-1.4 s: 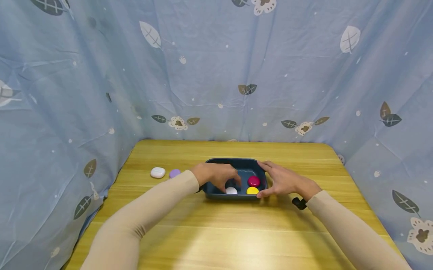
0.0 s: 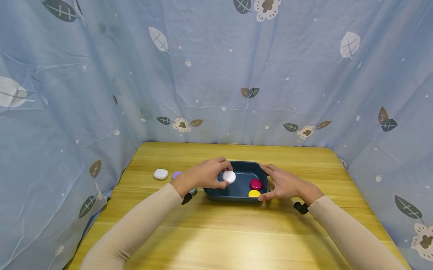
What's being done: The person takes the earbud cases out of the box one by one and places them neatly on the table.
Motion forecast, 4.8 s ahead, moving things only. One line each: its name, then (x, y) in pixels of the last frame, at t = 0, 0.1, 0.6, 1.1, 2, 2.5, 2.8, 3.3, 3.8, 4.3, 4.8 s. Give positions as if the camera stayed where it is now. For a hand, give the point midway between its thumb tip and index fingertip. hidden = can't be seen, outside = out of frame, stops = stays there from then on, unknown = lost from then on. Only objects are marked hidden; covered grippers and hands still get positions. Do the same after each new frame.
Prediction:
round white earbud case: (229, 177) (225, 176) (203, 175) (183, 178) (173, 188) stops
left hand: (228, 179) (224, 178) (201, 176) (182, 180) (172, 190) (172, 189) (178, 181) (209, 175) (238, 179) (254, 185) (251, 188)

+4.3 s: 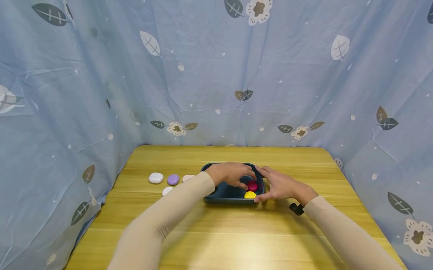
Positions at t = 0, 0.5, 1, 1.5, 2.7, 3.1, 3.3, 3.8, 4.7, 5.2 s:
round red earbud case: (252, 186) (247, 186) (245, 185) (242, 182) (201, 179) (181, 180) (170, 180) (156, 186) (151, 192) (152, 191)
left hand: (250, 186) (247, 190) (245, 188) (244, 185) (203, 181) (182, 181) (171, 182) (156, 186) (151, 192) (159, 181)

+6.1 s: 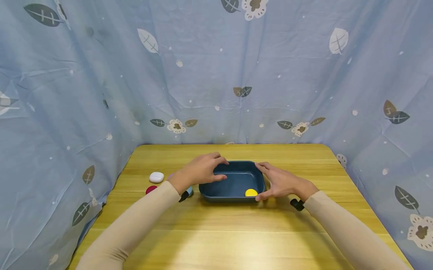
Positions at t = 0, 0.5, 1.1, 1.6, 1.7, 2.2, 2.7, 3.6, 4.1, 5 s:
round yellow earbud case: (251, 194) (251, 194) (251, 194) (250, 190) (249, 188) (237, 179) (217, 176) (188, 197) (183, 204) (181, 204)
left hand: (225, 172) (246, 186) (251, 194) (249, 192) (248, 190) (236, 181) (216, 178) (187, 198) (182, 206) (179, 206)

